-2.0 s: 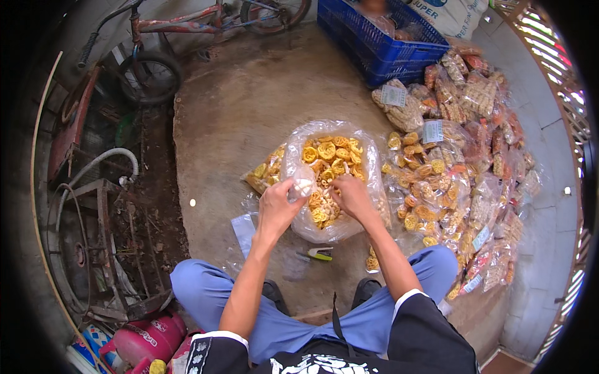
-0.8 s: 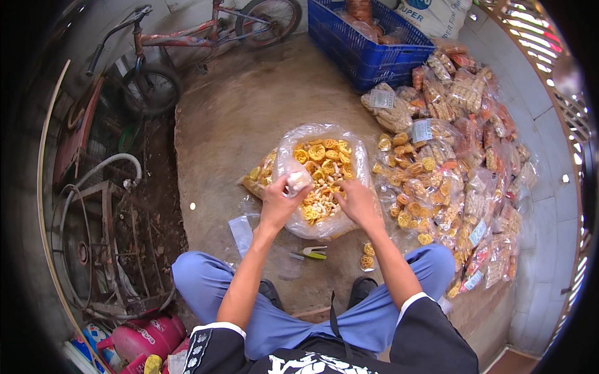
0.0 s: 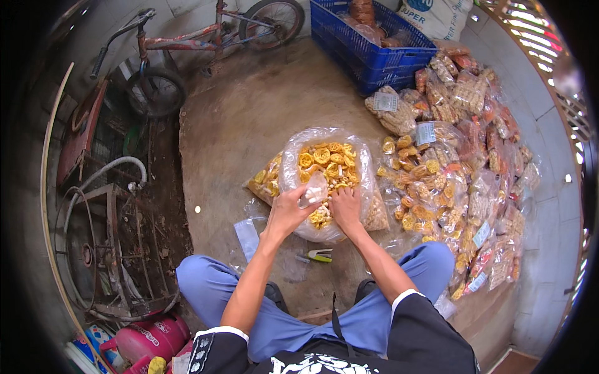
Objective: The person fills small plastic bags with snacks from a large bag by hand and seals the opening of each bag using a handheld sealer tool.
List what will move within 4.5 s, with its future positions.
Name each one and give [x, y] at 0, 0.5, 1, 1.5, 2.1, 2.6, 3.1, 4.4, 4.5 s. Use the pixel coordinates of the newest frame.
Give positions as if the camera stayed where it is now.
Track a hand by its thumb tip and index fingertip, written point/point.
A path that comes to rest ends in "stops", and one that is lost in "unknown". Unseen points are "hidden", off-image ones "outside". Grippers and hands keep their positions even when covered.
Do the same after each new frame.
small clear plastic bag of white snacks: [316, 189] [321, 189] [318, 188] [312, 181] [327, 183] [315, 188] [316, 190] [305, 180] [305, 179]
white snack stick: hidden hidden hidden hidden [360, 170] [339, 169] hidden hidden hidden
left hand: [321, 205]/[313, 191] [326, 205]/[323, 189] [323, 204]/[319, 188] [320, 197]/[309, 186] [327, 199]/[324, 183] [321, 200]/[317, 182] [321, 202]/[315, 187] [318, 196]/[308, 183] [317, 195]/[306, 184]
right hand: [331, 205]/[335, 202] [349, 180]/[354, 169] [341, 184]/[340, 173] [325, 208]/[327, 202] [356, 182]/[357, 170] [345, 185]/[343, 173] [343, 210]/[346, 209] [346, 185]/[346, 179] [346, 187]/[344, 183]

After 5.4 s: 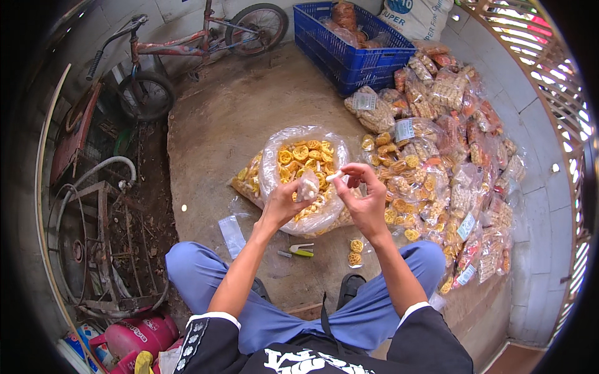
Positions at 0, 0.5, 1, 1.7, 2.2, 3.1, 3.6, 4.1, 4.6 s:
left hand: [314, 201]/[309, 188] [313, 199]/[305, 180] [310, 202]/[301, 191] [315, 204]/[309, 192] [314, 205]/[309, 189] [313, 209]/[312, 188] [322, 209]/[321, 192] [326, 202]/[326, 193] [316, 189]/[320, 188]
right hand: [337, 184]/[344, 174] [339, 174]/[339, 166] [329, 206]/[330, 205] [333, 185]/[338, 175] [323, 190]/[325, 182] [315, 202]/[317, 188] [318, 198]/[318, 185] [325, 196]/[326, 192] [325, 197]/[325, 190]

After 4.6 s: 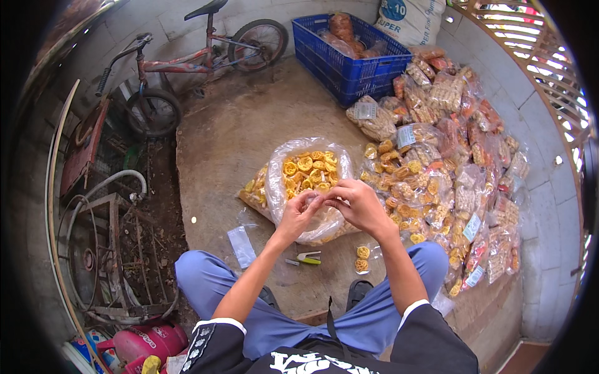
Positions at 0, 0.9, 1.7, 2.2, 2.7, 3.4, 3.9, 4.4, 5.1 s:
small clear plastic bag of white snacks: [318, 205] [313, 208] [316, 206] [307, 211] [310, 207] stops
left hand: [321, 199]/[325, 199] [310, 196]/[314, 194] [306, 192]/[308, 188] [305, 193]/[307, 194] [308, 193]/[310, 192] stops
right hand: [329, 207]/[330, 199] [313, 204]/[320, 197] [319, 195]/[323, 196] [309, 206]/[313, 205] [313, 205]/[319, 205] [320, 202]/[321, 199] stops

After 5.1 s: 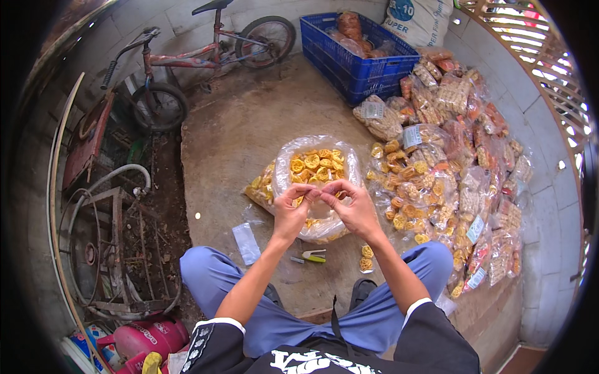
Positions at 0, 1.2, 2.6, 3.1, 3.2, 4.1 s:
small clear plastic bag of white snacks: [318, 204] [311, 191] [317, 200] stops
left hand: [317, 194]/[315, 190] [320, 208]/[313, 191] [320, 217]/[313, 193] stops
right hand: [324, 198]/[325, 197] [327, 187]/[327, 179] [355, 198]/[353, 188] stops

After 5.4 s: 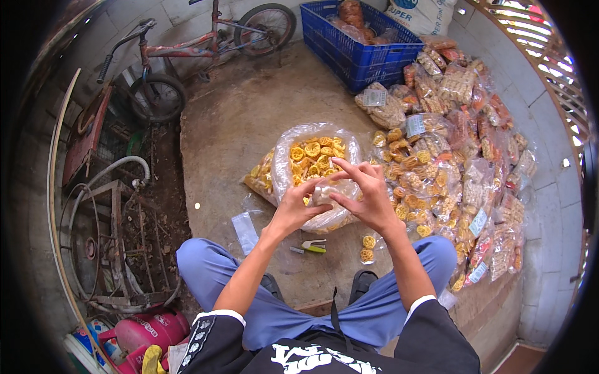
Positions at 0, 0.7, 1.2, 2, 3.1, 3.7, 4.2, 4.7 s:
small clear plastic bag of white snacks: [327, 193] [318, 190] [297, 183] [303, 192] [330, 199] [331, 198] [328, 202] [334, 201]
white snack stick: hidden hidden hidden [329, 190] [341, 185] hidden hidden hidden
left hand: [332, 212]/[328, 182] [327, 208]/[322, 185] [306, 199]/[296, 180] [311, 206]/[299, 187] [329, 216]/[328, 185] [334, 214]/[334, 183] [336, 219]/[335, 184] [340, 217]/[339, 196]
right hand: [335, 199]/[334, 165] [345, 178]/[345, 154] [330, 198]/[329, 192] [331, 199]/[331, 193] [354, 196]/[353, 188] [340, 205]/[341, 175] [337, 207]/[333, 176] [348, 200]/[345, 174]

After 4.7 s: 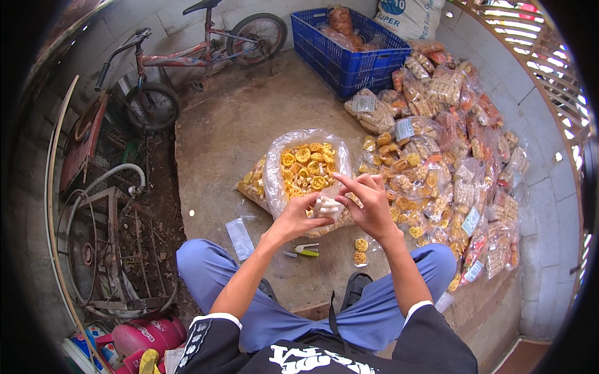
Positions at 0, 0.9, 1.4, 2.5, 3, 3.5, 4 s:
small clear plastic bag of white snacks: [327, 206] [321, 213] [318, 216] [323, 212] [319, 211] stops
left hand: [332, 222]/[331, 202] [321, 195]/[325, 198] [321, 197]/[321, 192] [322, 194]/[325, 193] [316, 190]/[322, 191] stops
right hand: [340, 204]/[336, 179] [328, 199]/[327, 199] [328, 200]/[327, 197] [333, 194]/[331, 192] [327, 202]/[328, 195] [328, 208]/[322, 198] [325, 213]/[320, 201]

